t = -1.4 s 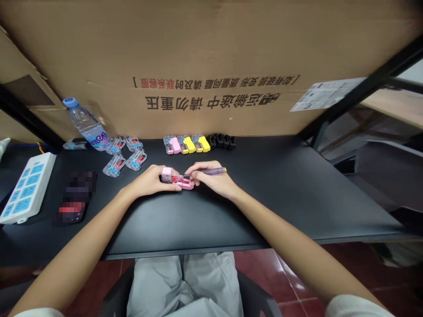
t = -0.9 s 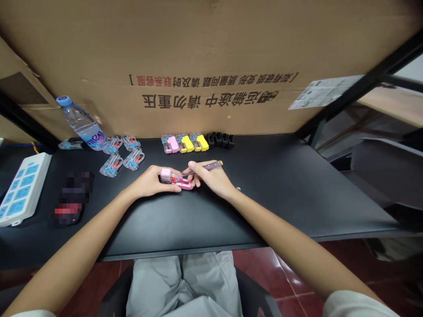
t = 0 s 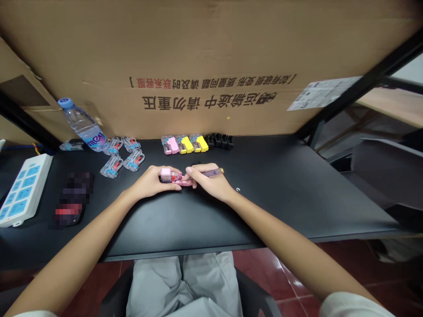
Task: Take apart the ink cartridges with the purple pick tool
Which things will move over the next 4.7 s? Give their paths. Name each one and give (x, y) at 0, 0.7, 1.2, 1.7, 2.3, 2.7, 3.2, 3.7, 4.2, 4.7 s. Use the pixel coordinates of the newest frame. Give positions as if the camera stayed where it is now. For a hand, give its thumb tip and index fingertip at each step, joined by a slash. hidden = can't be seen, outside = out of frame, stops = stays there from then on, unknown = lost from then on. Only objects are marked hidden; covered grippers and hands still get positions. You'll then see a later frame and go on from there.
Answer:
purple pick tool: (209, 173) (208, 171) (208, 167) (211, 171) (209, 166) (217, 162) (208, 169) (201, 175) (194, 180) (198, 179)
clear ink cartridge with pink cap: (169, 175) (171, 176) (172, 173) (169, 171) (160, 165) (170, 177) (166, 177) (168, 170) (176, 164) (176, 166)
pink cartridge clip: (184, 181) (186, 181) (185, 171) (183, 170) (177, 166) (188, 184) (184, 183) (184, 176) (189, 175) (184, 184)
small pink ring: hidden hidden hidden hidden hidden hidden (188, 176) (197, 174) stops
left hand: (182, 189)/(182, 176) (184, 187)/(183, 175) (182, 180)/(180, 168) (180, 181)/(178, 167) (174, 171)/(171, 163) (182, 188)/(183, 174) (178, 187)/(178, 178) (176, 182)/(175, 170) (180, 174)/(178, 164) (179, 175)/(179, 167)
right hand: (183, 169)/(183, 182) (184, 168)/(187, 183) (187, 159)/(184, 173) (190, 164)/(189, 178) (194, 164)/(199, 174) (202, 157)/(206, 168) (191, 167)/(196, 177) (201, 158)/(197, 168) (183, 180)/(182, 179) (186, 178)/(189, 185)

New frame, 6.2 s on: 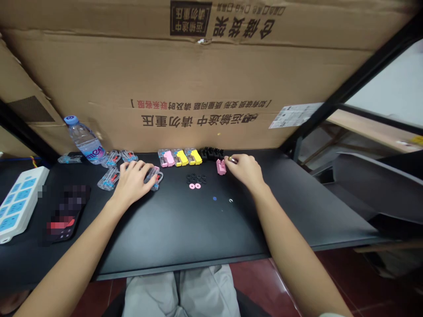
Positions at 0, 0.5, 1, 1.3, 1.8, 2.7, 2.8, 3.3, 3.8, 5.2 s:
purple pick tool: (232, 160) (215, 167) (209, 172) (200, 182) (192, 199) (216, 183) (209, 185) (203, 185) stops
clear ink cartridge with pink cap: (155, 175) (151, 168) (146, 156) stops
clear ink cartridge with pink clip: (167, 158) (167, 158) (166, 161) (166, 178) (171, 192) stops
left hand: (156, 174)/(154, 169) (156, 178)/(155, 170) (168, 179)/(170, 168) (170, 186)/(169, 174) (162, 184)/(170, 185) (180, 203)/(170, 193) (180, 204)/(170, 193) (180, 202)/(170, 191) (180, 204)/(178, 191) (179, 203)/(178, 190)
right hand: (226, 160)/(227, 166) (211, 167)/(207, 169) (206, 172)/(202, 175) (193, 177)/(187, 174) (182, 196)/(184, 193) (206, 169)/(191, 177) (206, 167)/(190, 185) (186, 181)/(185, 188) (188, 189)/(186, 190) (190, 192)/(185, 192)

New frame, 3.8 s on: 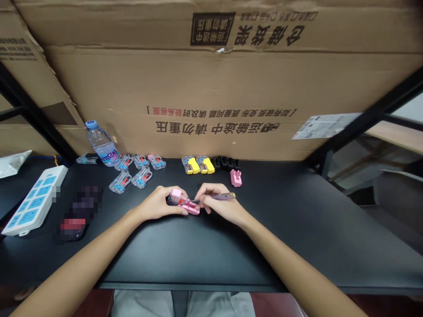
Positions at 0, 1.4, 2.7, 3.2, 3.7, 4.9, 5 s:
purple pick tool: (219, 196) (218, 199) (220, 193) (229, 185) (219, 187) (208, 201) (208, 199)
clear ink cartridge with pink clip: (183, 202) (184, 201) (183, 200) (176, 190) (175, 188) (179, 195) (179, 194)
left hand: (190, 214)/(188, 200) (188, 214)/(188, 199) (188, 213)/(189, 192) (184, 198)/(179, 190) (182, 195)/(180, 186) (184, 202)/(189, 191) (184, 200)/(189, 190)
right hand: (199, 200)/(197, 201) (200, 202)/(196, 202) (200, 193)/(192, 197) (206, 177)/(209, 190) (204, 186)/(210, 197) (191, 199)/(186, 203) (191, 196)/(187, 202)

